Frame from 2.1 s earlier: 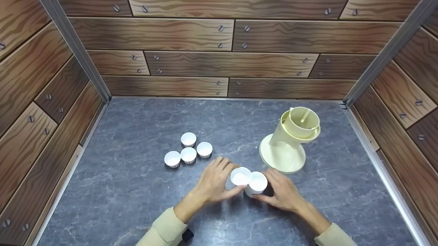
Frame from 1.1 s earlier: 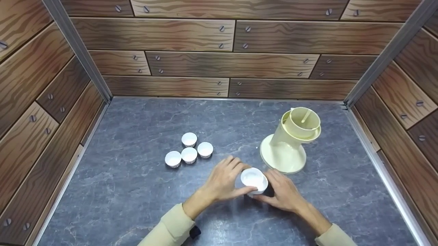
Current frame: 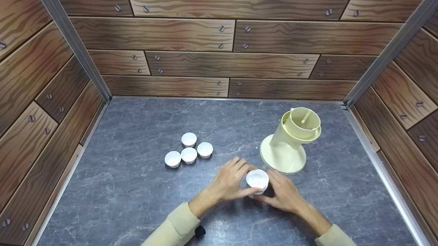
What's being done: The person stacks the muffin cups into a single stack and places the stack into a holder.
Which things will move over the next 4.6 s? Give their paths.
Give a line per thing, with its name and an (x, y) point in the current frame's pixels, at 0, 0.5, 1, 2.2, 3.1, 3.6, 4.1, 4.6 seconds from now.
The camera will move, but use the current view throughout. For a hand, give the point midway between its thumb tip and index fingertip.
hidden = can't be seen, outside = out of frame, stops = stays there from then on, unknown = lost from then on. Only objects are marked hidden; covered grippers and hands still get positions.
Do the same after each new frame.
left hand: (264, 181) (265, 183) (266, 183) (264, 183) (244, 177) (226, 173) (209, 169) (195, 163)

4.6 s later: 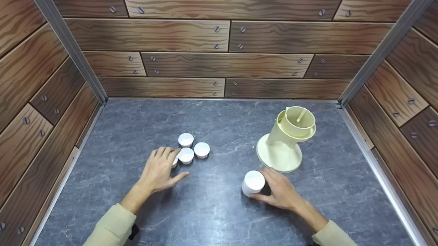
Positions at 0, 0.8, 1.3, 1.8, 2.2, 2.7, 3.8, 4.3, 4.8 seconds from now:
left hand: (192, 163) (182, 160) (179, 161) stops

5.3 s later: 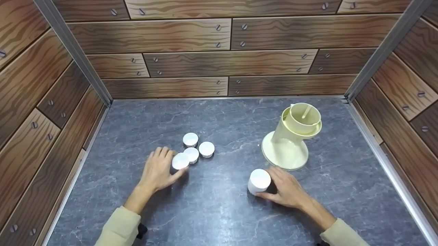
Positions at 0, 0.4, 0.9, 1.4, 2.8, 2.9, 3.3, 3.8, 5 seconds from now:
white paper muffin cup: (181, 162) (191, 164) (202, 167) (211, 170) (232, 171) (234, 170) (239, 171) (244, 171) (258, 177)
left hand: (190, 163) (198, 166) (210, 169) (220, 171) (240, 173) (241, 173) (247, 173) (251, 173) (264, 179)

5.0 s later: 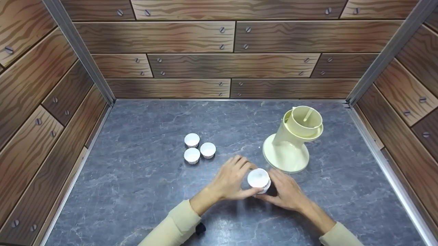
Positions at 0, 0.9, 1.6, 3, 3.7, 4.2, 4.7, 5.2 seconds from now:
left hand: (264, 181) (267, 182) (267, 182) (264, 181) (248, 177) (234, 172) (222, 168) (211, 163)

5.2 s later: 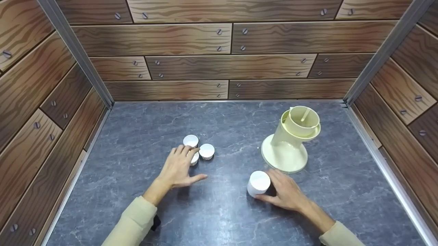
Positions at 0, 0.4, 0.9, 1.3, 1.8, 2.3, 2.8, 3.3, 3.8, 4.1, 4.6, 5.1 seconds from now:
left hand: (210, 164) (204, 161) (200, 159) (199, 157) (198, 158) (198, 158) (198, 158) (198, 158) (198, 159) (196, 160) (196, 162) (202, 165)

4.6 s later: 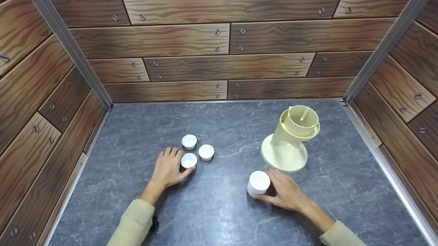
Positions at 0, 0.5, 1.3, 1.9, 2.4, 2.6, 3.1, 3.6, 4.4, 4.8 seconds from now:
white paper muffin cup: (189, 161) (195, 163) (206, 166) (211, 166) (218, 168) (220, 168) (227, 169) (233, 169) (242, 171) (245, 173)
left hand: (196, 163) (202, 166) (212, 168) (218, 168) (225, 170) (227, 170) (233, 171) (239, 172) (247, 174) (251, 176)

